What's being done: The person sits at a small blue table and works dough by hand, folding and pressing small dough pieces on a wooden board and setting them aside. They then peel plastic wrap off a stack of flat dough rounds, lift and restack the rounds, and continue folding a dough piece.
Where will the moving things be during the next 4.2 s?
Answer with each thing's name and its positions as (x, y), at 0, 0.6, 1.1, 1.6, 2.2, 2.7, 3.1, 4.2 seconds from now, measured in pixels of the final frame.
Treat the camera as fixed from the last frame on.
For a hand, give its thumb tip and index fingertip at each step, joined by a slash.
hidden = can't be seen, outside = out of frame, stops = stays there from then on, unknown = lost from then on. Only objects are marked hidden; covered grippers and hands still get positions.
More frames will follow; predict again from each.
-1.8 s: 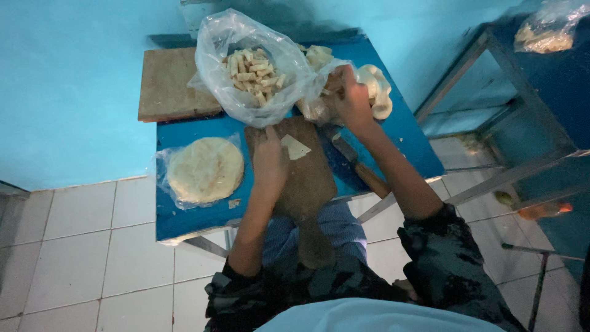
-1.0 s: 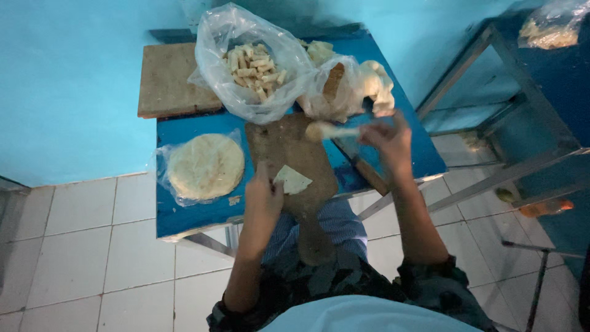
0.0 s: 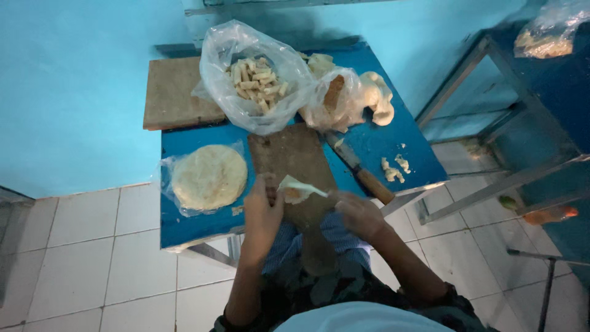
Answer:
small white plastic spoon: (309, 189) (330, 106) stops
left hand: (279, 189)/(274, 176) (288, 193)/(288, 186) (290, 196)/(289, 190) (289, 198)/(288, 192) (290, 197)/(289, 191) (285, 192)/(286, 185) (285, 198)/(288, 190) (284, 188)/(282, 176)
right hand: (340, 204)/(339, 200) (313, 183)/(324, 157) (301, 193)/(304, 169) (300, 198)/(302, 171) (299, 193)/(299, 182) (300, 189)/(294, 163) (297, 191)/(289, 171) (293, 181)/(282, 165)

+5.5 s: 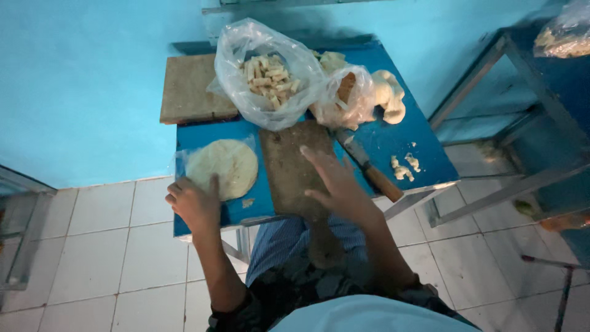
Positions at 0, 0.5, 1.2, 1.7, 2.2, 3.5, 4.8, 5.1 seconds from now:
clear plastic dough wrapping bag: (216, 171) (305, 166) (303, 153) (309, 144) (326, 153) (348, 180) (346, 174) (235, 169)
stack of flat dough rounds: (222, 169) (296, 167) (299, 169) (309, 175) (295, 167) (316, 190) (328, 188) (423, 124)
left hand: (216, 177)/(188, 180) (314, 197)/(306, 167) (277, 138)/(277, 134) (323, 124)/(323, 117) (352, 179)/(348, 171) (287, 167)/(292, 167) (276, 189)/(276, 185) (174, 187)/(173, 189)
right hand: (305, 194)/(304, 151) (331, 168)/(347, 139) (315, 166)/(312, 151) (316, 139)/(312, 134) (313, 163)/(306, 154) (311, 188)/(299, 159) (358, 173)/(396, 151) (443, 149)/(491, 149)

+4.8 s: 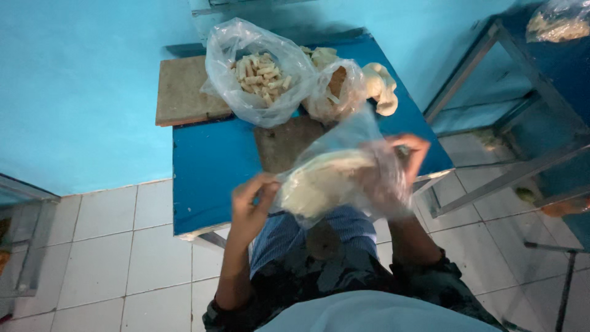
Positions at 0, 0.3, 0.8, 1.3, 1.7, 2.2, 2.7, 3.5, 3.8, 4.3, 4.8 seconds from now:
clear plastic dough wrapping bag: (343, 168) (233, 168) (190, 51) (169, 60) (180, 69) (190, 158) (190, 163) stops
stack of flat dough rounds: (324, 183) (415, 114) (406, 149) (372, 156) (372, 161) (355, 160) (296, 170) (291, 179) (291, 180) (293, 179) (294, 184)
left hand: (274, 186)/(274, 181) (173, 188)/(173, 190) (184, 85)/(175, 75) (206, 86)/(164, 70) (190, 105)/(187, 100) (231, 222)/(208, 203) (287, 188)/(285, 174) (287, 200)/(269, 183) (285, 205)/(265, 189) (296, 214)/(282, 199) (289, 215)/(270, 184)
right hand: (354, 166)/(390, 142) (436, 138)/(484, 136) (429, 151)/(479, 154) (390, 160)/(439, 160) (388, 163)/(439, 160) (370, 163)/(418, 159) (296, 208)/(315, 184) (304, 197)/(312, 177) (318, 187)/(332, 162) (302, 194)/(315, 175) (315, 191)/(329, 160)

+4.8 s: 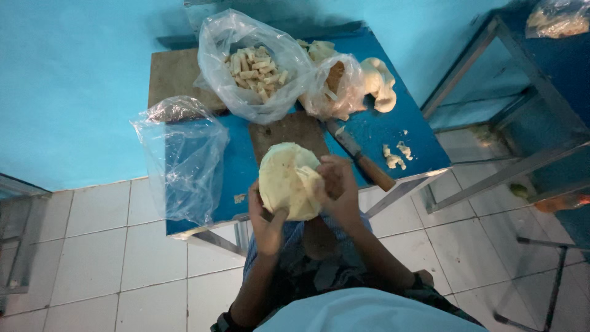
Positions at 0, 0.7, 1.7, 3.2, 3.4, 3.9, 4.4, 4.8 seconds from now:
stack of flat dough rounds: (290, 181) (296, 189) (305, 192) (293, 190) (292, 191) (291, 183) (287, 167) (289, 170)
left hand: (285, 212)/(266, 180) (292, 203)/(274, 187) (300, 209)/(287, 194) (287, 202)/(270, 192) (288, 204)/(268, 192) (277, 190)/(261, 167) (262, 186)/(273, 173) (279, 194)/(275, 172)
right hand: (311, 188)/(326, 157) (313, 179)/(324, 156) (321, 170)/(340, 143) (317, 193)/(330, 159) (308, 193)/(321, 159) (320, 185)/(331, 137) (290, 214)/(303, 165) (297, 202)/(301, 173)

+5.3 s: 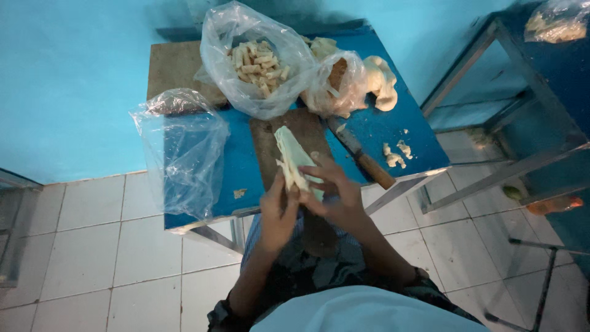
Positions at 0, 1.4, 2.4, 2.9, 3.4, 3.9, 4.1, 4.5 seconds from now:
stack of flat dough rounds: (295, 164) (227, 174) stops
thin flat dough round: hidden hidden hidden hidden (285, 176) (231, 169) stops
thin flat dough round: hidden (304, 168) (304, 177) (306, 182) (331, 166) (343, 170) (298, 179) (295, 179)
left hand: (295, 188)/(286, 167) (273, 177)/(278, 172) (309, 194)/(299, 180) (297, 189)/(293, 178) (258, 180)/(254, 184) (262, 180)/(251, 166) (307, 187)/(297, 178) (314, 196)/(300, 183)
right hand: (303, 196)/(316, 157) (332, 159)/(350, 127) (314, 197)/(325, 156) (325, 182)/(334, 154) (364, 158)/(373, 138) (364, 160)/(384, 141) (319, 185)/(331, 159) (315, 195)/(327, 160)

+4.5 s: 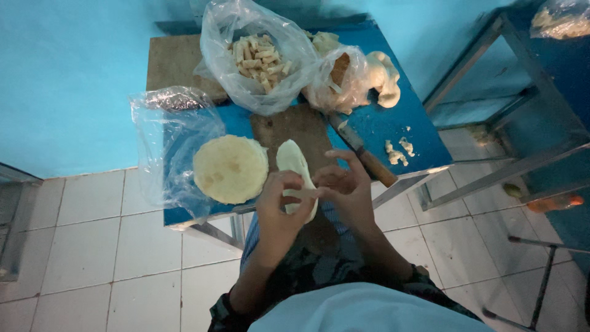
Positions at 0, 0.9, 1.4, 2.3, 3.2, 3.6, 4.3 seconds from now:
thin flat dough round: (296, 175) (296, 179) (296, 180) (302, 186) (205, 193) (233, 185) (279, 171)
thin flat dough round: hidden hidden hidden (322, 181) (296, 136) (296, 137) (299, 147)
left hand: (315, 193)/(300, 180) (300, 189)/(300, 181) (291, 187)/(288, 184) (286, 171)/(289, 172) (167, 193)/(175, 175) (212, 190)/(213, 176) (261, 181)/(266, 163)
right hand: (315, 192)/(329, 156) (313, 189)/(326, 159) (318, 182)/(330, 156) (324, 163)/(336, 143) (295, 164)/(274, 145) (298, 162)/(286, 143) (288, 208)/(296, 169)

